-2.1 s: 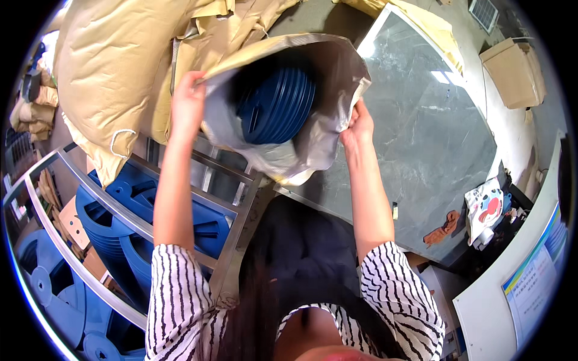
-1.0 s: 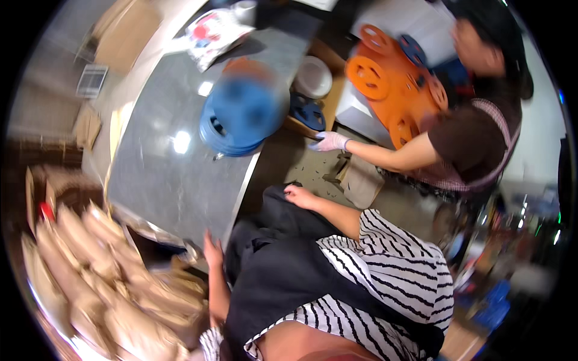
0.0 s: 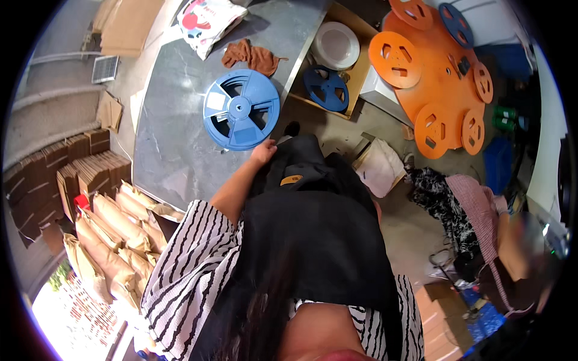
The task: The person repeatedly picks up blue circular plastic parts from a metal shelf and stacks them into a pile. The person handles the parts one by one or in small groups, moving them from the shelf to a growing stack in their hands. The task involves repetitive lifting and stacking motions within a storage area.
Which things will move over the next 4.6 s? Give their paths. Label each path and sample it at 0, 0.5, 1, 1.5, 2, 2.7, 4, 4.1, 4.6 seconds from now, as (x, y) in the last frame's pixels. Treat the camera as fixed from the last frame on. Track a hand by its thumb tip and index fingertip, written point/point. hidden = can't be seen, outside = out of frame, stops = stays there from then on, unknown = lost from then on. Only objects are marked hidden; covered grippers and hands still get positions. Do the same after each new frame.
stack of blue plastic reels: (240, 109) (241, 110) (237, 114) (245, 120) (345, 184) (335, 160) (421, 276) (418, 285) (399, 294)
left hand: (275, 148)/(273, 142) (277, 133)/(265, 118) (276, 129)/(265, 123) (265, 146)/(260, 132) (316, 214)/(321, 200) (318, 181)/(328, 170) (413, 190)/(410, 200) (419, 204)/(412, 213) (420, 231)/(406, 237)
right hand: (371, 199)/(370, 196) (363, 192)/(366, 188) (359, 203)/(363, 198) (379, 187)/(381, 182) (322, 215)/(304, 188) (318, 179)/(316, 153) (391, 313)/(401, 294) (385, 318)/(397, 301) (372, 320)/(380, 308)

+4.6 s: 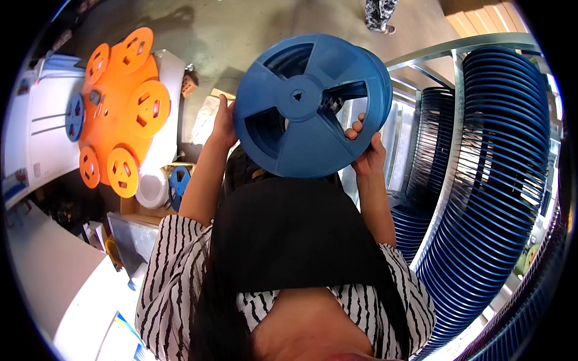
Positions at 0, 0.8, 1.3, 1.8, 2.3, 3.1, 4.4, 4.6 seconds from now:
stack of blue plastic reels: (309, 105) (334, 102) (379, 164) (388, 199) (392, 210) (394, 192) (401, 187) (400, 186)
left hand: (222, 93)/(249, 95) (317, 117)/(318, 124) (361, 167)/(362, 174) (380, 196)/(393, 182) (389, 205)/(405, 191) (402, 191)/(403, 184) (433, 188)/(435, 185) (437, 190)/(437, 190)
right hand: (381, 136)/(360, 116) (312, 122)/(320, 117) (358, 177)/(369, 170) (370, 211)/(376, 206) unknown

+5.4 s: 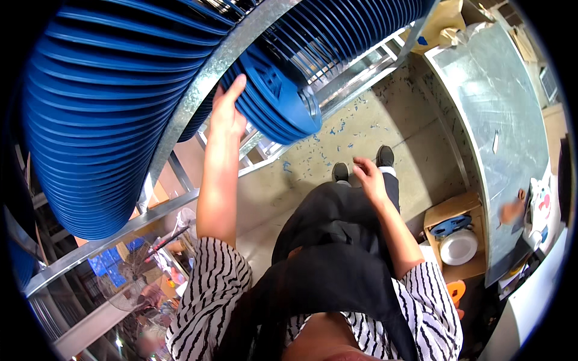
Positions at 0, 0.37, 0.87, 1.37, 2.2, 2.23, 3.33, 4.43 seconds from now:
stack of blue plastic reels: (271, 93) (288, 172) (309, 211) (312, 209) (323, 188) (324, 187) (259, 82) (274, 73)
left hand: (245, 77)/(243, 68) (271, 180)/(277, 145) (294, 250)/(322, 227) (296, 250)/(318, 235) (276, 194)/(266, 174) (275, 193)/(267, 176) (265, 111)/(265, 82) (261, 61)/(257, 45)
right hand: (354, 168)/(354, 159) (333, 147)/(337, 117) (316, 249)/(300, 195) (306, 251)/(317, 204) (304, 222)/(309, 198) (303, 219)/(308, 196) (271, 136)/(268, 102) (322, 87)/(307, 87)

